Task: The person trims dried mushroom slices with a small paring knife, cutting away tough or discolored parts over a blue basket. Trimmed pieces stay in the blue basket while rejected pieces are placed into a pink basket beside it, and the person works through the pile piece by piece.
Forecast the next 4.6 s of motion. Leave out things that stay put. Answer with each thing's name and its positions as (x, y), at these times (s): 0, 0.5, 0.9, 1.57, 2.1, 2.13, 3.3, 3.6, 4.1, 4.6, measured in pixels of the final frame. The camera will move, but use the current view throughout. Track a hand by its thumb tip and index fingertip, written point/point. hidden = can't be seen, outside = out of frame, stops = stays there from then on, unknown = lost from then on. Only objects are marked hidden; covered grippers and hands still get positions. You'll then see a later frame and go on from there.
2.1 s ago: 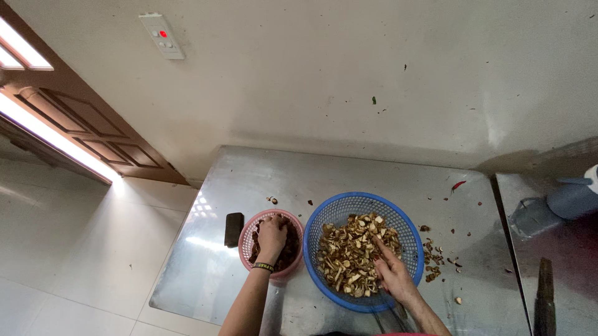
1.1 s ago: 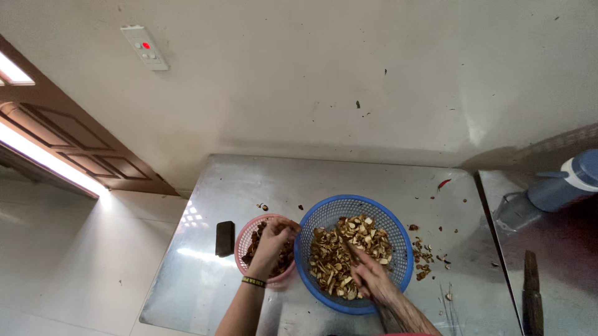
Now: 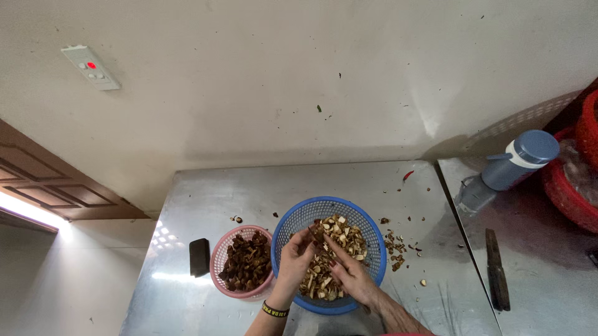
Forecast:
small dark paring knife: (331, 249) (326, 247) (330, 246) (338, 246) (325, 246) (326, 245) (326, 242) (347, 235) (344, 247) (328, 252)
right hand: (334, 264)/(328, 236) (328, 258)/(326, 234) (335, 259)/(328, 233) (341, 253)/(335, 230) (329, 258)/(326, 234) (329, 258)/(326, 234) (330, 251)/(323, 230) (348, 241)/(343, 219) (351, 241)/(349, 259) (332, 265)/(328, 233)

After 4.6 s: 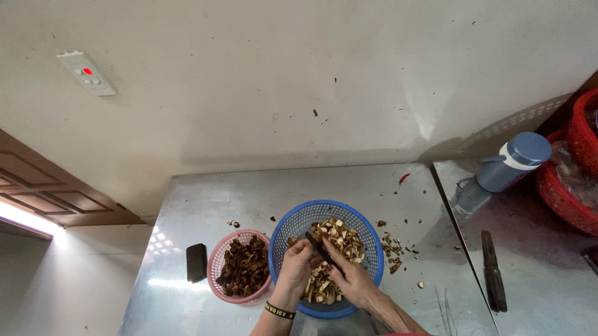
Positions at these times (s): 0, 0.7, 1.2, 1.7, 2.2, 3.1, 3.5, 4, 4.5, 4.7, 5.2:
small dark paring knife: (326, 256) (325, 254) (340, 247) (324, 254) (349, 247) (325, 255) (333, 258) (328, 251) (325, 252) (350, 252) (350, 250)
left hand: (311, 242)/(316, 240) (312, 241)/(316, 241) (311, 240)/(315, 238) (312, 241)/(317, 241) (309, 241)/(313, 238) (313, 241)/(319, 243) (317, 246)/(320, 245) (313, 240)/(317, 240) (314, 241)/(318, 242) (315, 245)/(317, 245) (289, 246)/(289, 243)
right hand: (330, 269)/(326, 237) (331, 267)/(326, 238) (338, 250)/(331, 229) (329, 265)/(321, 239) (346, 244)/(337, 228) (330, 267)/(322, 240) (334, 259)/(323, 244) (334, 263)/(324, 239) (328, 259)/(323, 240) (343, 247)/(337, 229) (348, 253)/(342, 231)

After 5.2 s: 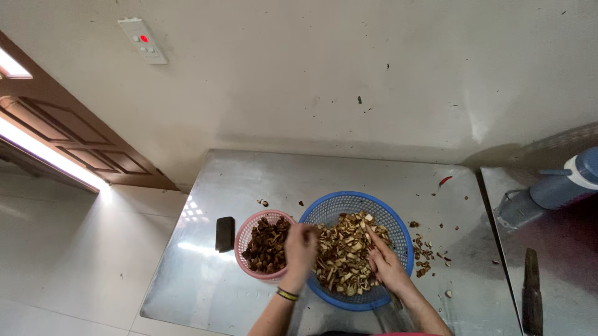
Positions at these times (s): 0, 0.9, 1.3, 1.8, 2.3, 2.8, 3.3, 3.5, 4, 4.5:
small dark paring knife: (375, 246) (342, 249) (360, 255) (348, 252) (363, 253) (354, 255) (352, 243) (369, 232) (365, 245) (348, 245)
dark brown dried mushroom piece: hidden (315, 231) (342, 236) (334, 240) (343, 236) (339, 236) (339, 234) (338, 231) (345, 232) (335, 235)
left hand: (313, 232)/(313, 230) (313, 234)/(314, 232) (336, 242)/(338, 238) (338, 237)/(342, 237) (339, 239)/(343, 236) (334, 233)/(344, 232) (341, 237)/(346, 234) (337, 235)/(342, 231) (341, 237)/(344, 234) (344, 239)/(345, 238)
right hand: (372, 249)/(369, 226) (350, 257)/(339, 235) (361, 255)/(354, 233) (353, 267)/(351, 236) (363, 263)/(364, 231) (360, 268)/(353, 236) (356, 257)/(352, 231) (371, 244)/(372, 221) (363, 249)/(357, 228) (353, 260)/(351, 235)

